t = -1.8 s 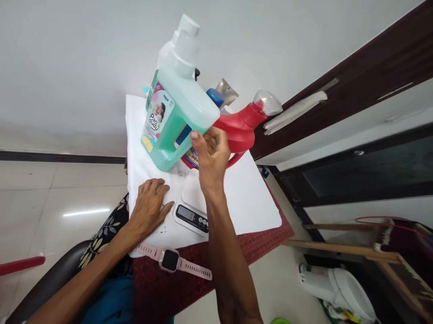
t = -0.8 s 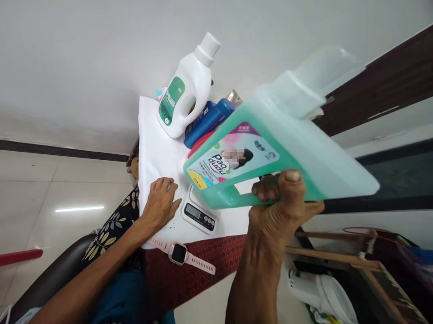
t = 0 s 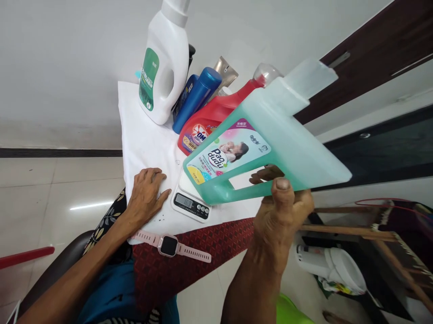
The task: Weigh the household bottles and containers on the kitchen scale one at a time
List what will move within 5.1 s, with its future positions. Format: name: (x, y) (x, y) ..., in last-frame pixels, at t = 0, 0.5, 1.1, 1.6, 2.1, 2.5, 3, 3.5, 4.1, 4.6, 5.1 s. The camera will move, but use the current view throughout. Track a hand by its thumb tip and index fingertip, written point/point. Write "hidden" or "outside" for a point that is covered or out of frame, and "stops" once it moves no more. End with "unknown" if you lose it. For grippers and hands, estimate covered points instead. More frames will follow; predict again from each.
translucent green detergent jug: (257, 148) (257, 149) (323, 187) (337, 203) stops
red OMO detergent bottle: (213, 117) (213, 117) (213, 117) (213, 117) (213, 117) (219, 122) (230, 120) (300, 131) (264, 159) (265, 159) (257, 155)
right hand: (281, 176)/(271, 178) (305, 172)/(268, 180) (348, 193)/(327, 214) (358, 204)/(343, 216) (334, 190)/(345, 195) (248, 124)/(234, 137) (253, 121)/(241, 140) (365, 139)/(308, 167) (289, 176)/(268, 196) (300, 196)/(272, 191) (278, 179)/(251, 191)

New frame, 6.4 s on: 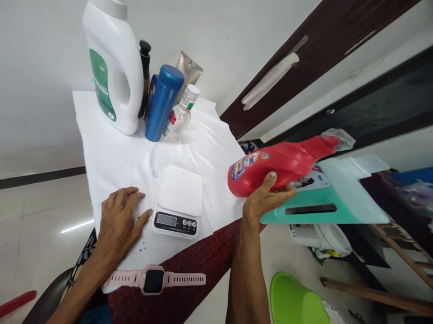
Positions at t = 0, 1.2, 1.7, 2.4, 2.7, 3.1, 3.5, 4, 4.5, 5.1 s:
red OMO detergent bottle: (277, 165) (286, 165) stops
small clear bottle with white cap: (179, 117) (221, 151) (208, 181) (209, 178) (235, 152) (236, 143) (238, 145) stops
blue plastic bottle: (162, 102) (162, 102) (162, 102) (162, 102) (162, 102) (162, 102) (162, 102) (162, 102) (171, 102) (239, 156)
right hand: (274, 175)/(278, 172) (212, 151)/(221, 146) (195, 191)/(209, 176) (192, 189)/(210, 174) (223, 155)/(240, 151) (227, 144)/(247, 139) (229, 143)/(252, 142) (158, 126)/(172, 117) (157, 114)/(171, 113) (214, 177)/(224, 171)

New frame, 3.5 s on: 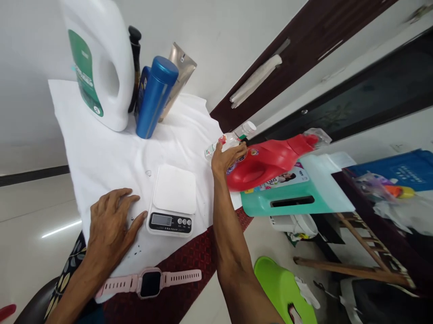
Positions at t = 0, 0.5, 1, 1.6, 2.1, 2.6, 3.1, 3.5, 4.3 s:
blue plastic bottle: (154, 97) (154, 97) (163, 97) (235, 154) (218, 177) (217, 179) (220, 178) (288, 208) (282, 210)
right hand: (221, 141)/(242, 139) (150, 122)/(164, 113) (149, 109)/(163, 108) (211, 176)/(219, 169) (194, 200)/(206, 183) (199, 207)/(211, 176) (200, 193)/(208, 189) (269, 212)/(279, 208) (269, 213)/(277, 207)

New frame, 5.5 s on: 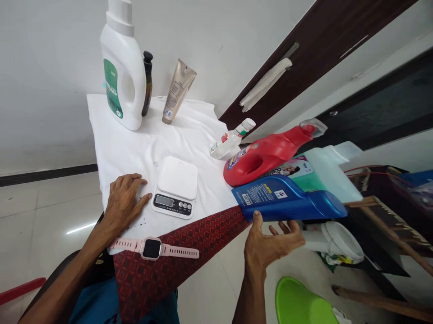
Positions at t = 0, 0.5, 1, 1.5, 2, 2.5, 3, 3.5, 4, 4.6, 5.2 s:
gold squeeze tube: (178, 91) (178, 91) (178, 91) (205, 96) (214, 157) (218, 153) (219, 155) (261, 175) stops
white jug with green label: (123, 72) (123, 72) (123, 72) (123, 72) (123, 72) (123, 72) (123, 72) (123, 72) (123, 72) (123, 72) (116, 78)
right hand: (254, 208)/(289, 213) (209, 157)/(221, 154) (166, 100)/(185, 96) (187, 113)/(192, 114) (194, 174)/(200, 171) (226, 184)/(228, 170) (199, 178)/(204, 175) (244, 187)/(247, 189) (241, 187)/(272, 189) (118, 108)/(140, 103) (110, 74)/(129, 90)

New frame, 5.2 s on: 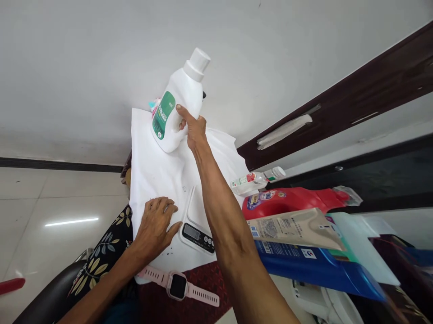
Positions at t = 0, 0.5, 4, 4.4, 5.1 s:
white jug with green label: (178, 106) (207, 131) (272, 177) stops
dark olive pump bottle: (204, 95) hidden hidden (193, 133) (248, 214)
right hand: (177, 103)/(186, 119) (212, 135)/(215, 147) unknown

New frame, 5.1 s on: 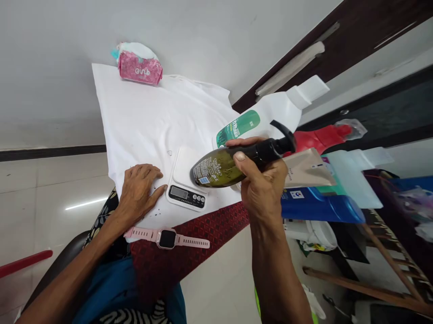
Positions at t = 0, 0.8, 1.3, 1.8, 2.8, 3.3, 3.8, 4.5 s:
dark olive pump bottle: (230, 165) (229, 162) (257, 161) (245, 164) (247, 155) stops
pink and white tissue pack: (138, 65) (138, 65) (138, 65) (138, 65) (138, 65) (132, 69) (135, 81) (178, 114)
right hand: (233, 153)/(236, 146) (247, 160)/(256, 131) (275, 143)/(268, 143) (257, 147)/(269, 144) (132, 88)/(131, 65) (130, 76)/(138, 54) (133, 92)/(136, 64) (168, 130)/(186, 99)

